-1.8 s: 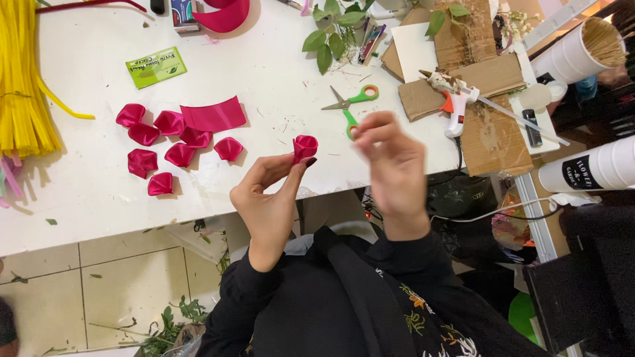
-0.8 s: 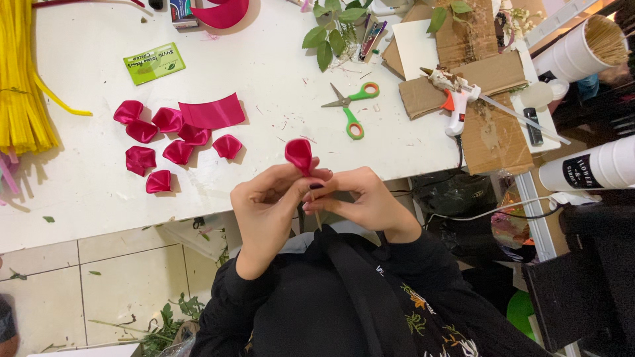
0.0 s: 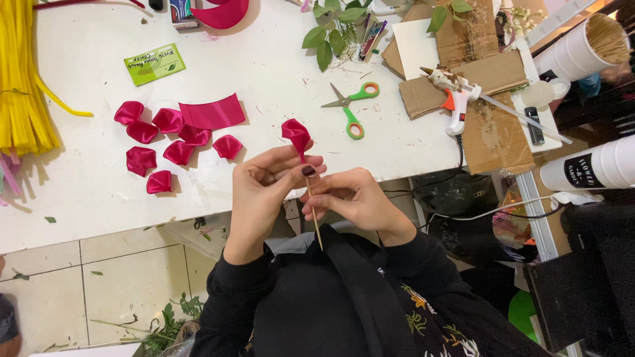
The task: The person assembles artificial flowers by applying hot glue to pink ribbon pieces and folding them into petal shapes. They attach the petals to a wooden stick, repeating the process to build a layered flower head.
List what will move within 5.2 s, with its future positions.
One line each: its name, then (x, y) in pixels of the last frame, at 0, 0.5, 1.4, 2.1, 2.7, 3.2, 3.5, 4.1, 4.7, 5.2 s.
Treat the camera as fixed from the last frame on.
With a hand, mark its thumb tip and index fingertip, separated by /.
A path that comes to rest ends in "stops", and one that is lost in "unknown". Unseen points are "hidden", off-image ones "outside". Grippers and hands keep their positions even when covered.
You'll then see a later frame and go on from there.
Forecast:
pink ribbon bud on wooden stick: (298, 138) (303, 142) (328, 177) (305, 106) (305, 102) (338, 125) (370, 59) (201, 72) (194, 70) (194, 70)
pink ribbon piece: (212, 113) (212, 113) (212, 113) (212, 113) (212, 113) (212, 113) (212, 113) (212, 113) (233, 91) (236, 91)
pink ribbon petal: (227, 147) (227, 147) (227, 147) (227, 147) (227, 147) (227, 147) (227, 147) (227, 147) (227, 147) (209, 151)
left hand: (315, 168)/(309, 143) (310, 159)/(310, 150) (314, 172)/(319, 174) (303, 120)/(300, 117) (315, 124)/(309, 116) (329, 161)/(329, 149) (230, 174)/(220, 173) (132, 229)/(158, 225) (169, 181)/(138, 171) (154, 171)/(121, 149)
right hand: (308, 203)/(301, 202) (307, 198)/(302, 202) (309, 184)/(306, 177) (304, 147)/(296, 148) (314, 167)/(302, 170) (347, 184)/(333, 187) (360, 134)/(362, 121) (210, 74)/(225, 72) (236, 111)/(227, 93) (217, 160)/(217, 154)

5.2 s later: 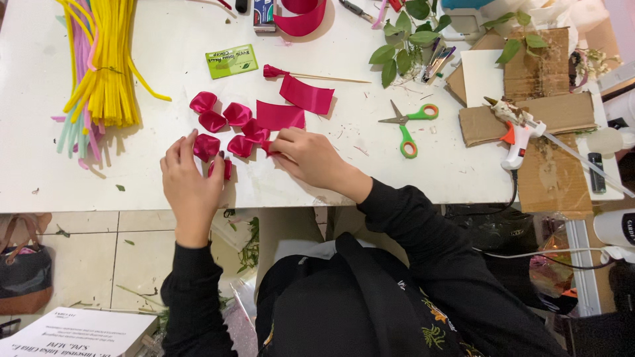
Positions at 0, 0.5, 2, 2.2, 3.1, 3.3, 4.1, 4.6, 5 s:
pink ribbon petal: (212, 121) (212, 121) (212, 121) (212, 121) (212, 121) (212, 121) (212, 121) (210, 121) (242, 145)
pink ribbon petal: (237, 114) (237, 114) (237, 114) (237, 114) (237, 114) (237, 114) (239, 113) (273, 136) (273, 136)
pink ribbon petal: (241, 146) (241, 146) (241, 146) (241, 146) (247, 154) (276, 178) stops
pink ribbon petal: (205, 148) (205, 145) (257, 157) (253, 155) (284, 154) stops
pink ribbon petal: (223, 170) (223, 170) (312, 136) (315, 142) (315, 150) stops
pink ribbon petal: (269, 147) (273, 130) (303, 163) stops
left hand: (217, 158)/(194, 134) (180, 150)/(171, 136) (248, 152)/(220, 143) (251, 161)/(227, 149) (254, 158)/(249, 158) (253, 157)/(251, 144) (237, 126)/(236, 125) (215, 131)/(209, 130) (221, 128)/(209, 116)
right hand: (274, 156)/(275, 151) (271, 138)/(267, 132) (318, 147)/(313, 141) (317, 154)/(313, 151) (310, 143)/(309, 137) (313, 141)/(311, 135) (340, 140)/(338, 134) (340, 141)/(336, 138) (347, 139)/(343, 136)

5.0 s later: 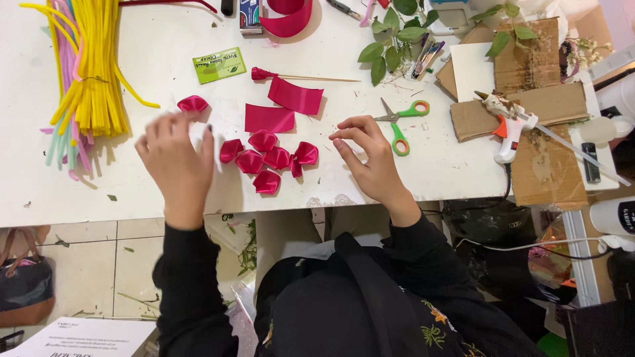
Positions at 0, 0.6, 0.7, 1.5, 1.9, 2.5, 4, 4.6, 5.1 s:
pink ribbon piece: (270, 119) (270, 119) (274, 120) (338, 158) (347, 171) (364, 159) (381, 145) (402, 185) (402, 187)
white hot glue gun: (511, 121) (511, 121) (511, 121) (511, 121) (516, 121) (573, 133) (481, 150) (482, 156) (471, 153)
folded cardboard strip: (518, 111) (518, 111) (518, 111) (518, 111) (518, 111) (552, 122) (564, 120) stops
left hand: (211, 134)/(198, 123) (250, 119)/(235, 114) (251, 118)/(243, 115) (338, 172)/(337, 162) (336, 171)/(345, 182) (358, 158)/(361, 164) (357, 151)/(365, 145) (395, 176)/(395, 191) (394, 178)/(394, 190)
right hand: (337, 141)/(332, 139) (388, 142)/(380, 142) (394, 144)/(385, 143) (346, 161)/(359, 139) (513, 134)/(520, 138) (528, 152)/(548, 146) (477, 175)/(464, 161) (478, 177)/(474, 158) (464, 174)/(463, 160)

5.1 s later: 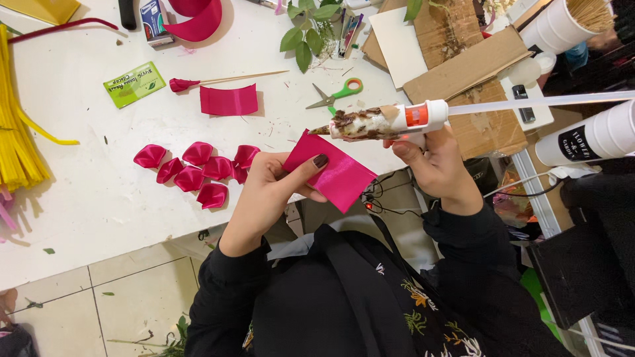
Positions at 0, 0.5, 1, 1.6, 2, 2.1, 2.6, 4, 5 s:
pink ribbon piece: (330, 171) (309, 129) (324, 158) (294, 158) (291, 162) (290, 161) (288, 157) (291, 151) (291, 151)
white hot glue gun: (389, 121) (457, 53) (430, 76) stops
left hand: (323, 163)/(329, 174) (299, 134)/(310, 132) (298, 173)/(303, 150) (293, 165)/(313, 162) (288, 160)/(311, 163) (289, 160)/(311, 164) (309, 157)/(309, 151) (311, 142)/(306, 152) (310, 143)/(305, 150)
right hand: (392, 143)/(389, 129) (455, 71)/(455, 71) (401, 121)/(392, 101) (334, 149)/(327, 150) (333, 152)/(317, 155) (335, 152)/(316, 153) (328, 161)/(311, 149) (313, 157)/(333, 134) (309, 160)/(329, 131)

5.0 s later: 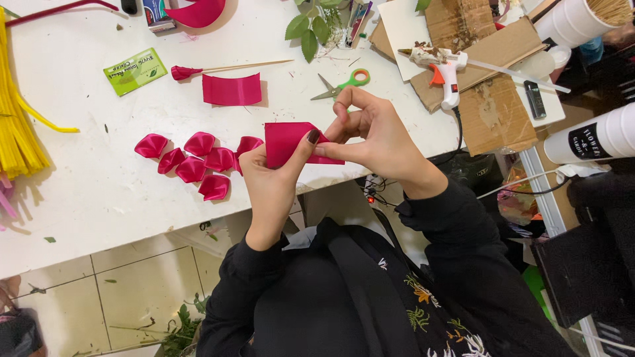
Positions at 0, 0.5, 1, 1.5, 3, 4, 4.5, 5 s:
pink ribbon piece: (296, 143) (296, 143) (296, 143) (294, 144) (310, 115) (312, 131) (313, 148) (310, 156)
left hand: (315, 135)/(310, 142) (313, 137)/(309, 143) (316, 136)/(311, 143) (317, 138)/(312, 138) (306, 135)/(314, 131) (307, 148)/(314, 144) (304, 149)/(312, 146) (301, 152)/(310, 147)
right hand: (314, 153)/(336, 123) (315, 153)/(340, 123) (317, 152)/(341, 124) (314, 152)/(341, 124) (318, 137)/(337, 121) (329, 131)/(328, 113) (322, 131)/(321, 125) (323, 146)/(317, 150)

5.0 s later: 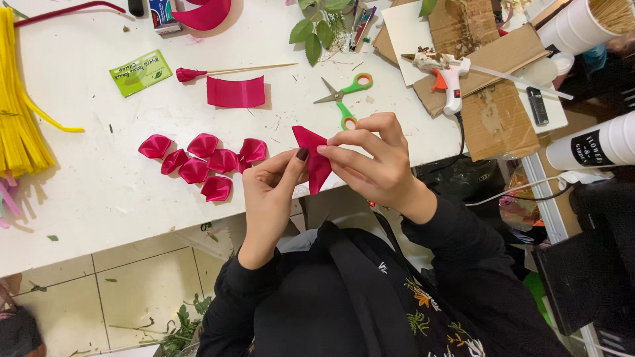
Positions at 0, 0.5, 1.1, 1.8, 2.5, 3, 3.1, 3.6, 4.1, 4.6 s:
pink ribbon piece: (315, 158) (317, 158) (322, 156) (322, 165) (324, 168) (320, 158) (319, 142) (316, 121) (313, 126) (311, 130)
left hand: (306, 154)/(315, 149) (309, 153)/(317, 150) (316, 145)/(319, 149) (317, 139)/(317, 135) (317, 142)/(318, 142) (308, 138)/(310, 125) (298, 144)/(299, 121) (329, 141)/(314, 122) (313, 136)/(316, 137) (304, 138)/(308, 147)
right hand: (328, 148)/(323, 152) (331, 150)/(322, 151) (329, 152)/(338, 128) (320, 158)/(328, 125) (322, 161)/(326, 124) (318, 154)/(327, 117) (318, 138)/(331, 106) (326, 112)/(343, 96) (337, 124)/(338, 100) (449, 92)/(453, 81)

